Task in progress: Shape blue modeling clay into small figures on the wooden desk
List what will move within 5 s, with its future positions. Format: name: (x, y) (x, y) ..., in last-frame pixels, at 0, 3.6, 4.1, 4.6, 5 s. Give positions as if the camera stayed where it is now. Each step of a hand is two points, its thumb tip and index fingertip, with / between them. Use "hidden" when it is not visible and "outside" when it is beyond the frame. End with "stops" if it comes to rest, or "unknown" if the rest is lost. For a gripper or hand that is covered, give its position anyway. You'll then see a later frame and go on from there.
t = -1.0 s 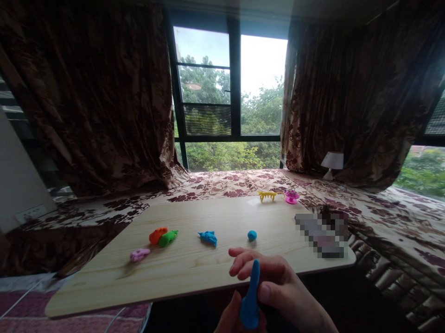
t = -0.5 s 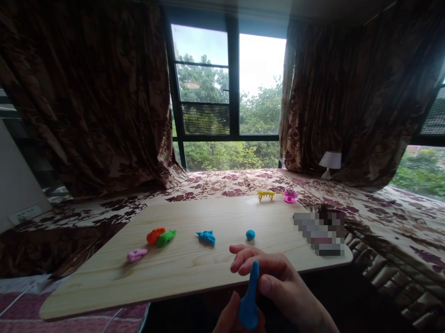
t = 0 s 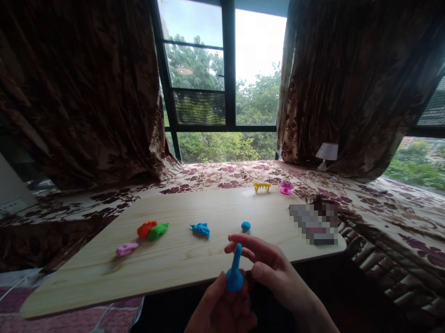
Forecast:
blue clay figure with a long neck: (235, 274) (246, 300) (252, 291) (238, 257) (225, 244)
right hand: (254, 268)/(237, 238) (251, 313)/(235, 289) (256, 294)/(241, 285) (248, 254)/(239, 233) (227, 235)/(223, 234)

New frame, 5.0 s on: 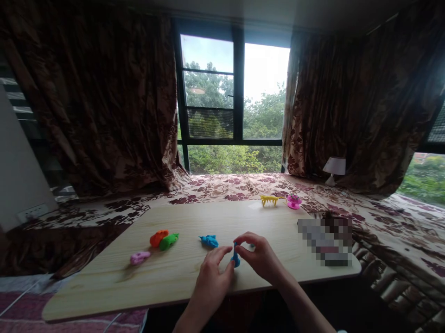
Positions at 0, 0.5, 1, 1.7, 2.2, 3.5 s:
left hand: (234, 259)/(235, 248) (237, 256)/(239, 250) (240, 251)/(242, 254) (241, 252)/(244, 255) (238, 260)/(239, 251) (238, 263)/(241, 259)
right hand: (239, 248)/(234, 246) (246, 248)/(231, 244) (246, 253)/(229, 248) (252, 262)/(231, 250) (252, 264)/(232, 246) (235, 256)/(233, 256)

